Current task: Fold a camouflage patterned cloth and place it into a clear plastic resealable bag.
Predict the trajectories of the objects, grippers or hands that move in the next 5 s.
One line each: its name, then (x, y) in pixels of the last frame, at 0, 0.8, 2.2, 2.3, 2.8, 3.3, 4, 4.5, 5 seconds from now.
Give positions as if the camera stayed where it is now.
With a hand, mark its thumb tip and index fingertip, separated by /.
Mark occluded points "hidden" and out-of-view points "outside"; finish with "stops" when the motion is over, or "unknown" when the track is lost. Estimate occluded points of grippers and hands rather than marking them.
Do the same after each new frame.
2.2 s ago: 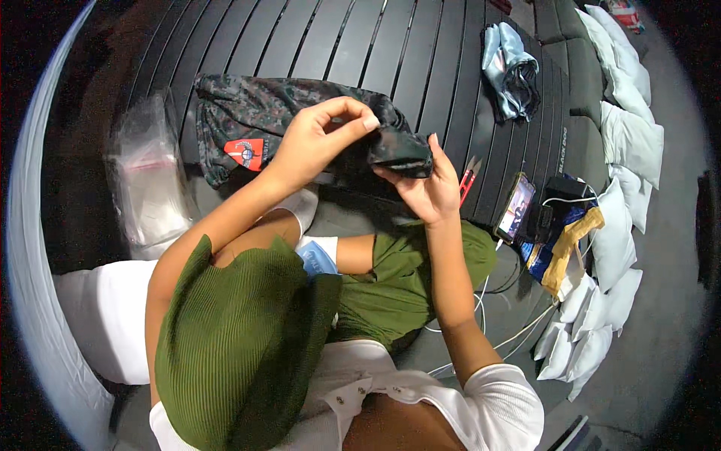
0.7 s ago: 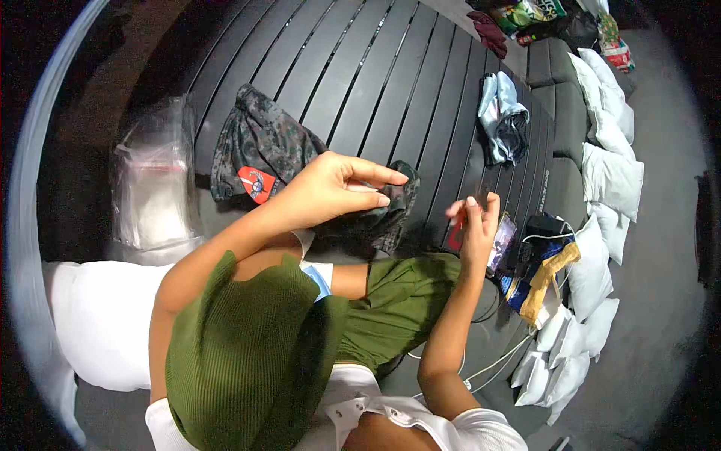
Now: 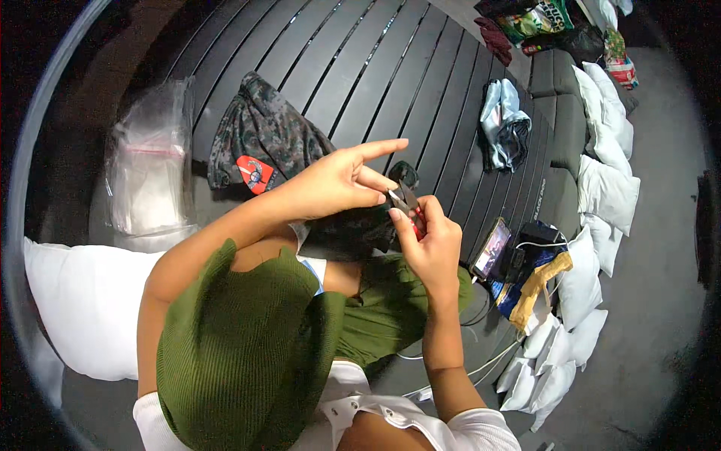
camouflage cloth with red patch: (295, 158) (289, 156) (336, 170) (347, 145) (359, 110) (359, 119) (357, 118) (362, 120) (364, 154)
red thread snips: (412, 211) (406, 200) (500, 184) (504, 184) hidden hidden (463, 188) (464, 185) (486, 209)
left hand: (380, 201)/(405, 150) (379, 200)/(395, 146) (240, 66)/(236, 75) (243, 30)/(239, 41) (202, 93)/(207, 85) (232, 113)/(232, 104) (235, 101)/(234, 89) (249, 119)/(257, 107) (208, 144)/(227, 104)
right hand: (397, 210)/(415, 213) (406, 205)/(420, 214) (481, 182)/(494, 185) (503, 161)/(515, 168) (491, 192)/(492, 188) (502, 212)/(496, 223) (447, 182)/(459, 192) (444, 185)/(457, 187) (477, 203)/(490, 206)

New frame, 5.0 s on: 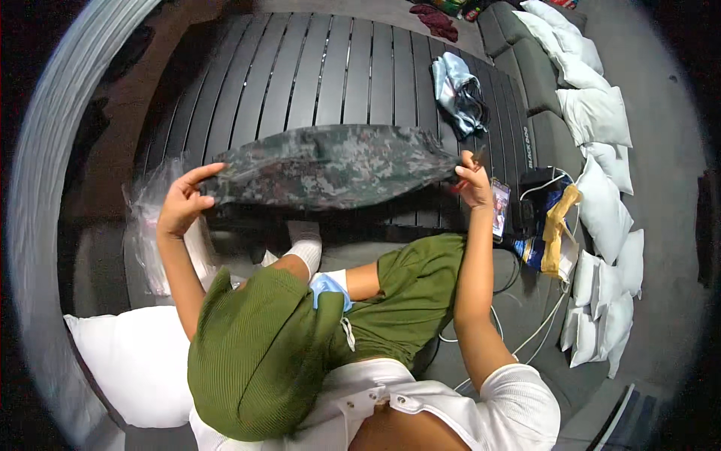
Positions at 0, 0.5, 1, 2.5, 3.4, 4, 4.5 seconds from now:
camouflage cloth with red patch: (336, 167) (308, 147) (336, 168) (328, 152) (343, 162) (348, 165) (341, 180)
red thread snips: (467, 173) (425, 145) (460, 140) (455, 170) (463, 169) (464, 162) (459, 170)
left hand: (210, 201)/(215, 166) (205, 120)/(217, 105) (232, 138)/(238, 120) (250, 180)/(242, 185) (249, 155)/(248, 134) (251, 127)/(250, 137) (235, 168)/(235, 187)
right hand: (457, 171)/(471, 169) (434, 130)/(434, 138) (437, 145)/(453, 149) (441, 171)/(458, 168) (459, 156)/(463, 162) (439, 157)/(451, 166) (440, 171)/(445, 179)

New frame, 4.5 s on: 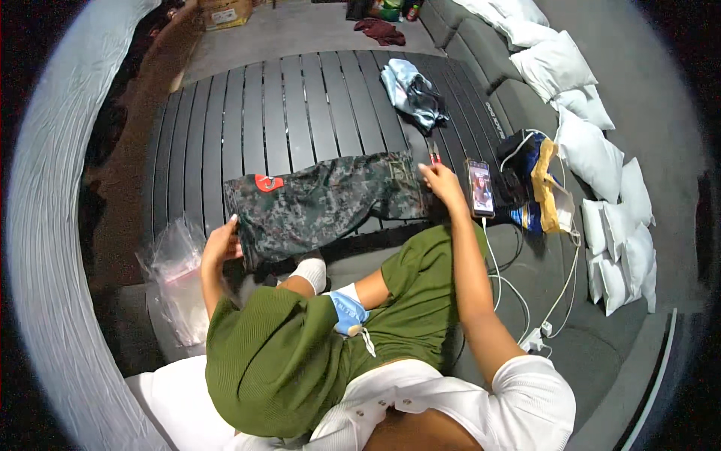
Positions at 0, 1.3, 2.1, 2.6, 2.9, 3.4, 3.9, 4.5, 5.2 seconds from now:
camouflage cloth with red patch: (329, 203) (335, 209) (332, 217) (272, 199) (222, 179) (258, 169) (285, 158) (307, 163) (296, 171)
left hand: (233, 216)/(238, 233) (235, 200)/(236, 207) (175, 215)/(190, 213) (98, 231)/(108, 224) (77, 233)/(84, 221) (101, 186)/(104, 204) (142, 186)/(144, 194) (141, 185)/(144, 186) (153, 170)/(155, 159)
right hand: (416, 169)/(424, 176) (424, 163)/(422, 165) (477, 154)/(469, 152) (459, 73)/(447, 75) (440, 53)/(426, 49) (437, 69)/(432, 69) (426, 108)/(419, 108) (449, 132)/(451, 128) (436, 115)/(432, 112)

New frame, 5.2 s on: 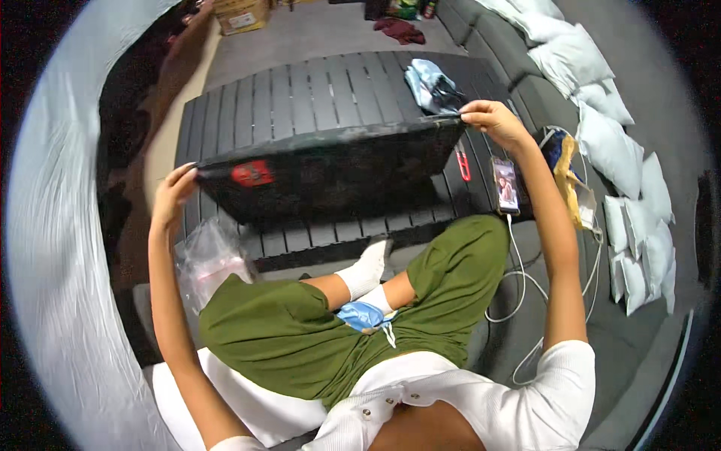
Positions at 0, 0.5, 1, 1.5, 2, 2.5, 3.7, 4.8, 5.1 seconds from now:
camouflage cloth with red patch: (332, 171) (326, 100) (338, 178) (344, 162) (339, 160) (337, 160) (343, 177) stops
left hand: (189, 171)/(190, 161) (199, 151)/(201, 145) (246, 233)/(247, 230) (240, 172)/(243, 174) (239, 158)/(234, 162) (242, 159)/(236, 164) (250, 181)/(242, 182) (242, 174)/(241, 187) (243, 172)/(243, 184)
right hand: (463, 116)/(460, 113) (469, 103)/(468, 101) (452, 192)/(451, 190) (438, 137)/(437, 137) (426, 126)/(429, 127) (422, 128)/(428, 129) (428, 140)/(435, 142) (426, 147)/(429, 151) (437, 144)/(437, 142)

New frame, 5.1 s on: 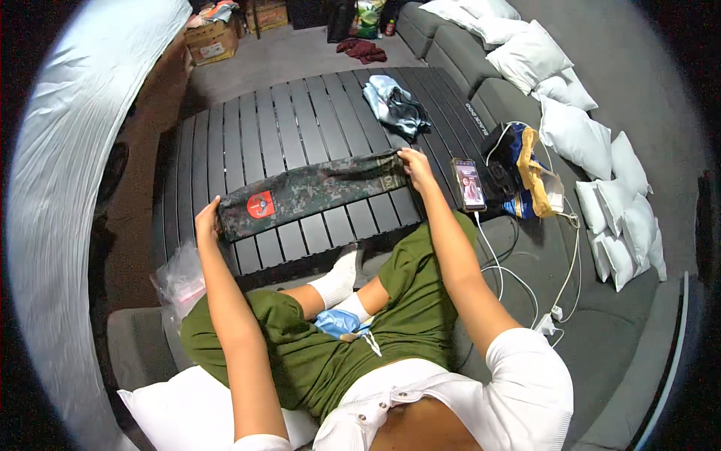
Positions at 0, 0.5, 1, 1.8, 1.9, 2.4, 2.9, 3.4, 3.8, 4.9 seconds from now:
camouflage cloth with red patch: (313, 189) (308, 180) (298, 176) (293, 185) (293, 187) (294, 179) (396, 203) (394, 197) (341, 171) (378, 178)
left hand: (217, 196)/(218, 207) (191, 188)/(194, 198) (143, 191)/(150, 186) (143, 191)/(150, 189) (145, 190)/(152, 192) (144, 193)/(144, 188) (332, 200)/(325, 184) (310, 212)/(301, 196) (206, 171)/(205, 149) (223, 194)/(224, 189)
right hand: (397, 153)/(398, 151) (419, 138)/(416, 137) (446, 122)/(440, 119) (450, 113)/(450, 113) (443, 115)/(441, 120) (455, 116)/(457, 115) (434, 110)/(435, 103) (466, 96)/(469, 92) (498, 94)/(501, 92) (443, 89)/(444, 89)

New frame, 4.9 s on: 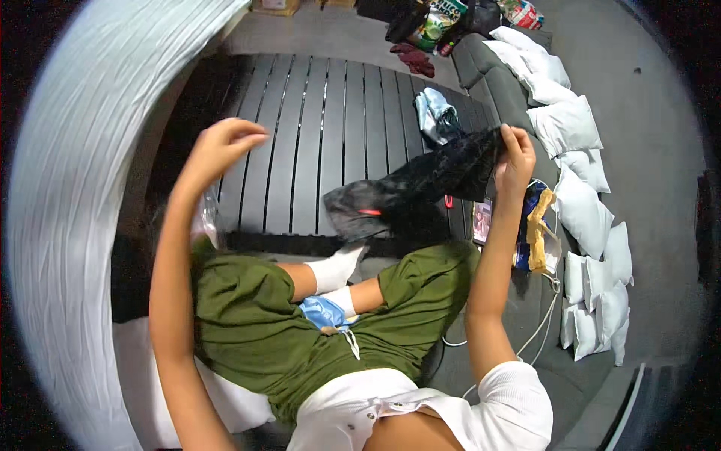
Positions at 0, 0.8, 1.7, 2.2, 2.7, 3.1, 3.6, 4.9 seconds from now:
camouflage cloth with red patch: (415, 186) (441, 180) (322, 157) (325, 167) (346, 101) (333, 165) (328, 160) (340, 168)
left hand: (259, 141)/(259, 137) (343, 171)/(341, 178) (132, 173)/(131, 159) (153, 139)/(151, 132) (203, 100)/(205, 94) (224, 189)/(225, 187) (239, 137)/(236, 143) (279, 163)/(268, 141)
right hand: (505, 130)/(506, 131) (539, 150)/(541, 150) (490, 151)/(489, 150) (477, 149)/(484, 133) (468, 134)/(466, 130) (435, 197)/(430, 194) (424, 156)/(427, 150) (411, 168)/(429, 159)

